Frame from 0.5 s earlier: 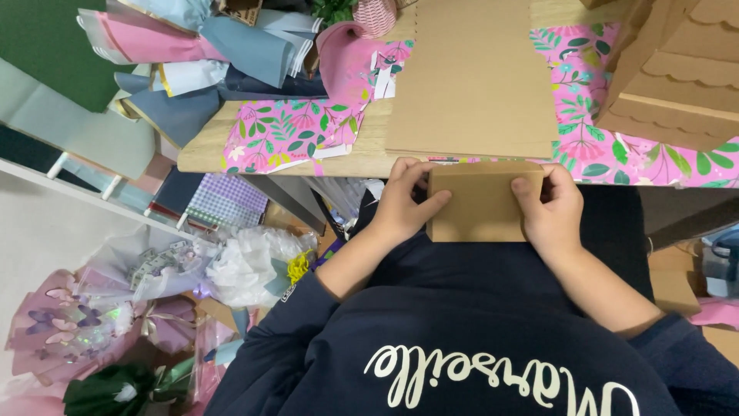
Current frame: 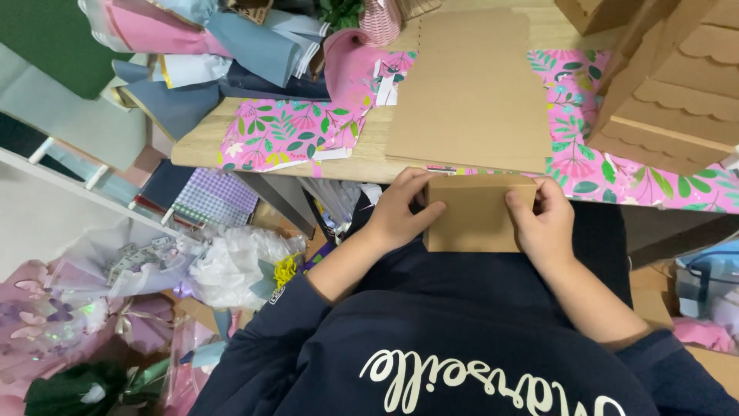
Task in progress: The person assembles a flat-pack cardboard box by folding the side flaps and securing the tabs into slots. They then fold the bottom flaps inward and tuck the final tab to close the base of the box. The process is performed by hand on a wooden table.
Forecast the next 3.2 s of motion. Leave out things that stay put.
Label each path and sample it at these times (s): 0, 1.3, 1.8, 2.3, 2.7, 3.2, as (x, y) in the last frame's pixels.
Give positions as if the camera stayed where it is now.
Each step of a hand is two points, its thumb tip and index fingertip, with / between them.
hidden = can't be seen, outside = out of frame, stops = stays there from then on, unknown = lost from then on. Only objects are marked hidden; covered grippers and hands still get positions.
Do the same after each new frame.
left hand: (443, 205)/(441, 176) (449, 204)/(440, 176) (444, 209)/(447, 169) (460, 206)/(471, 181) (459, 203)/(476, 183) (488, 237)/(473, 180)
right hand: (511, 193)/(522, 193) (531, 178)/(526, 175) (540, 176)/(531, 163) (457, 253)/(497, 186) (455, 251)/(499, 194) (450, 253)/(474, 186)

